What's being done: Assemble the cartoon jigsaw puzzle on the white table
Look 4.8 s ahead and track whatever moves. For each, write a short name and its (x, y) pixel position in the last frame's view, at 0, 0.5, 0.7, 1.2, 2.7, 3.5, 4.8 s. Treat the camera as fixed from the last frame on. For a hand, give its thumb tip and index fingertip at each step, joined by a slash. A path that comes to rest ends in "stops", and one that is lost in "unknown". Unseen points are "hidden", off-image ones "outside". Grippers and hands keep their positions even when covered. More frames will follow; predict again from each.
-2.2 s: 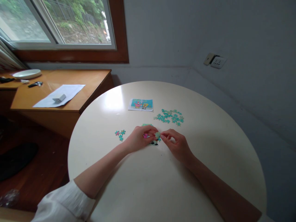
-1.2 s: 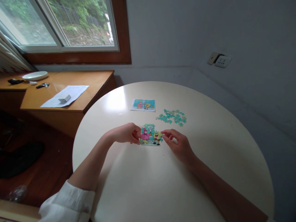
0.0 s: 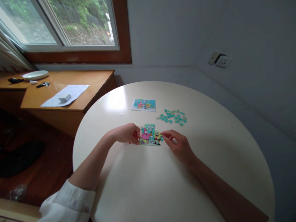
left hand: (137, 144)/(137, 141) (137, 145)/(137, 141) (137, 145)/(137, 142) (138, 145)/(138, 142) (139, 141)/(140, 142) (137, 141)/(143, 144) (128, 114)/(131, 113)

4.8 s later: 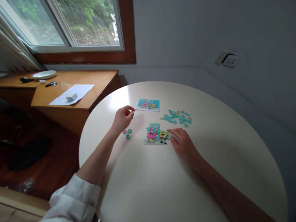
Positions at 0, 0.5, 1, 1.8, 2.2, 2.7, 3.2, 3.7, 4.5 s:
left hand: (132, 114)/(136, 113) (128, 111)/(129, 109) (128, 113)/(128, 115) (130, 111)/(130, 114) (131, 112)/(131, 115) stops
right hand: (171, 136)/(166, 132) (170, 135)/(172, 138) (173, 134)/(174, 138) (169, 136)/(173, 140) (169, 136)/(173, 140) (166, 137)/(177, 142) (167, 137)/(179, 143) (176, 130)/(176, 139) (175, 133)/(177, 137)

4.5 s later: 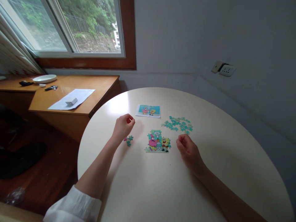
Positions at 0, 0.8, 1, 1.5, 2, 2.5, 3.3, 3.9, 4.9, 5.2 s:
teal jigsaw piece with dark marking: (131, 138) (131, 138) (131, 138) (131, 138) (131, 138) (131, 138) (136, 133) (137, 125) (141, 125) (142, 126)
left hand: (134, 120)/(134, 123) (134, 119)/(134, 122) (134, 119)/(134, 122) (132, 121)/(133, 123) (135, 129)/(132, 130) (132, 140)/(129, 138) (135, 135)/(135, 134) (140, 127)/(140, 125) (141, 126)/(144, 122) (142, 126)/(145, 122)
right hand: (177, 141)/(179, 144) (174, 146)/(180, 151) stops

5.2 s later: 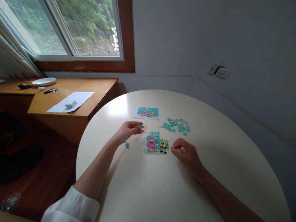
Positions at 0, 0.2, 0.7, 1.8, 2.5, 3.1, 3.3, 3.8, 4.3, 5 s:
teal jigsaw piece with dark marking: (141, 128) (141, 128) (142, 129) (142, 129) (142, 129) (143, 129) (143, 129) (156, 138) stops
left hand: (140, 128)/(144, 124) (141, 128)/(144, 125) (141, 130)/(144, 125) (143, 130)/(145, 126) (143, 130)/(145, 126) (143, 130)/(145, 126) (144, 131)/(146, 126) (154, 138)/(159, 134) stops
right hand: (173, 147)/(177, 151) (173, 146)/(176, 151) (173, 147)/(177, 152) (172, 148)/(178, 154) (172, 148)/(175, 154) (170, 148)/(170, 145) (170, 148)/(168, 142) (170, 149)/(162, 141) (169, 147)/(161, 138) (168, 148)/(161, 138)

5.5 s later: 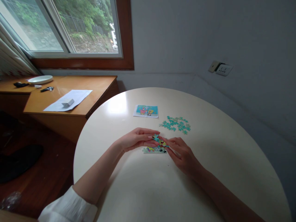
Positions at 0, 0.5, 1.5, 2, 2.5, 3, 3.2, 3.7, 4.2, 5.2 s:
teal jigsaw piece with dark marking: (156, 138) (157, 139) (157, 142) (157, 141) (157, 142) (160, 148) (160, 150) (161, 151) (170, 139) (170, 143)
left hand: (153, 138)/(160, 134) (153, 139)/(160, 134) (156, 143)/(163, 137) (158, 142)/(161, 137) (159, 144)/(161, 137) (159, 148)/(165, 139) (161, 149)/(166, 140) (161, 152)/(166, 142) (159, 142)/(162, 138) (148, 134)/(152, 133)
right hand: (167, 148)/(160, 137) (166, 150)/(160, 138) (166, 155)/(159, 142) (165, 157)/(158, 143) (166, 157)/(158, 145) (164, 155)/(161, 146) (164, 154)/(160, 147) (164, 154)/(160, 147) (172, 142)/(169, 138) (172, 143)/(171, 143)

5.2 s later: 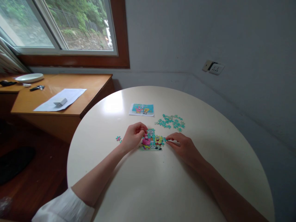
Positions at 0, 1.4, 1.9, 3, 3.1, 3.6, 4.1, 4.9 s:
left hand: (143, 132)/(147, 131) (145, 137)/(150, 137) (145, 137)/(149, 137) (143, 134)/(146, 135) (142, 134)/(146, 134) (141, 134)/(146, 134) (142, 134)/(146, 135) (148, 139)/(153, 141)
right hand: (167, 140)/(166, 141) (167, 143)/(164, 144) (167, 143)/(164, 144) (173, 135)/(174, 139) (173, 135)/(174, 139) (173, 138)/(176, 141) (168, 138)/(175, 144) (164, 141)/(176, 146)

